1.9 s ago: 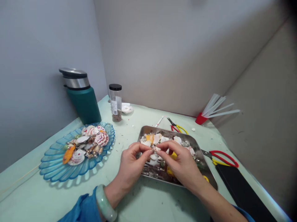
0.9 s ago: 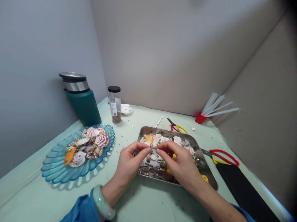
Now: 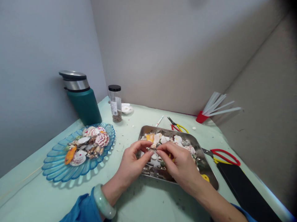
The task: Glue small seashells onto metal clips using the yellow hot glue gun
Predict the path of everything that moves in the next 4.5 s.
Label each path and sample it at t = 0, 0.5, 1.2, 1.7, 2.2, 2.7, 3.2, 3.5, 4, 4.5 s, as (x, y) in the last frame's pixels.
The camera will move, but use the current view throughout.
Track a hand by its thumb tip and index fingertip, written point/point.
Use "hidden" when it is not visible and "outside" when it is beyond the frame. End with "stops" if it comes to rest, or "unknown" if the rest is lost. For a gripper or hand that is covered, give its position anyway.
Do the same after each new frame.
shell-decorated metal clip: (154, 149) (153, 149) (153, 150) (147, 142) (144, 144) (142, 144) (155, 150) (161, 147) (165, 142) (163, 141)
left hand: (152, 151)/(152, 145) (152, 150)/(151, 146) (151, 151)/(152, 147) (147, 146)/(145, 140) (144, 147)/(143, 142) (142, 147)/(143, 141) (149, 154)/(155, 148) (159, 153)/(162, 147) (161, 143)/(165, 141) (158, 143)/(157, 144)
right hand: (160, 151)/(158, 155) (158, 152)/(156, 155) (158, 153)/(158, 156) (140, 199)/(147, 189) unknown

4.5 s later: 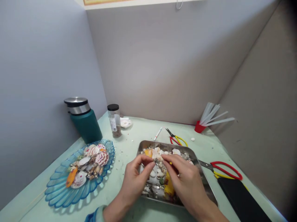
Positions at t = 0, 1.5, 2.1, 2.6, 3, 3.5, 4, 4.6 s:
shell-decorated metal clip: (158, 160) (156, 165) (156, 165) (157, 165) (157, 165) (156, 164) (152, 161) (151, 159)
left hand: (154, 162)/(153, 163) (154, 166)/(154, 163) (155, 167)/(155, 165) (154, 167)/(155, 163) (154, 167)/(156, 165) (154, 166)/(156, 163) (152, 161)/(151, 160) (151, 160)/(150, 157)
right hand: (166, 161)/(160, 158) (161, 167)/(158, 164) (160, 166)/(159, 166) (161, 166)/(158, 167) (160, 167)/(158, 167) (160, 167)/(158, 166) (170, 173)/(173, 173) (188, 190)/(187, 185)

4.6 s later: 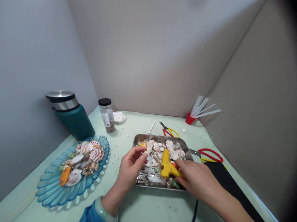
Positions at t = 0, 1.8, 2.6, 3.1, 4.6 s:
shell-decorated metal clip: (146, 152) (94, 154) hidden hidden hidden
left hand: (147, 153)/(145, 150) (99, 150)/(102, 150) (142, 159)/(143, 158) (141, 159)/(143, 158) (144, 171)/(149, 175)
right hand: (180, 176)/(179, 171) outside outside outside outside

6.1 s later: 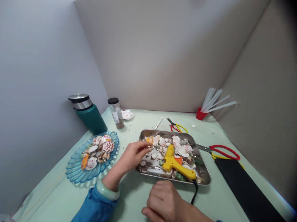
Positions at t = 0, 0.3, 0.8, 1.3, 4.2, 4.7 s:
small metal clip: (150, 147) (140, 143) (138, 142) (149, 152) stops
small white seashell: hidden hidden (143, 146) (152, 150) (149, 154) (148, 153)
left hand: (149, 149)/(152, 147) (139, 142)/(143, 142) (136, 141)/(139, 141) (148, 159)/(150, 152) (148, 155)/(148, 151) (145, 152)/(147, 153)
right hand: (144, 209)/(151, 213) (148, 195)/(152, 201) (146, 154)/(145, 157) (152, 150)/(153, 150) (150, 156)/(150, 153) (152, 153)/(150, 155)

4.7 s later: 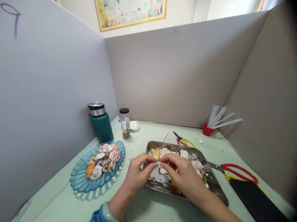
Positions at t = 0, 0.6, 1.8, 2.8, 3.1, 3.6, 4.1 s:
yellow hot glue gun: hidden hidden hidden (180, 178) (182, 179) (193, 158) (192, 155)
right hand: (163, 163)/(160, 166) (163, 164)/(160, 166) (164, 164)/(163, 166) (182, 175)/(183, 172) (186, 189)/(187, 177) (198, 167)/(190, 162) (190, 162)/(182, 159)

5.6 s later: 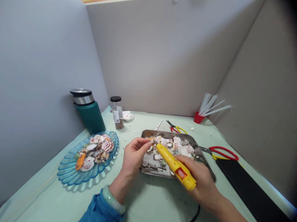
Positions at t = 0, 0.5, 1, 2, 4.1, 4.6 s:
yellow hot glue gun: (176, 167) (175, 167) (174, 167) (173, 166) (173, 158) (181, 153)
small metal clip: (151, 141) (152, 142) (151, 143) (151, 142) (104, 145) (150, 145)
left hand: (153, 143)/(150, 142) (153, 144)/(151, 143) (153, 144)/(150, 144) (152, 144)/(150, 145) (107, 141)/(108, 137) (149, 144)/(147, 145)
right hand: (177, 170)/(172, 162) (176, 171)/(172, 162) (175, 170)/(172, 161) (175, 170)/(171, 161) (176, 167)/(172, 158) (177, 160)/(176, 157)

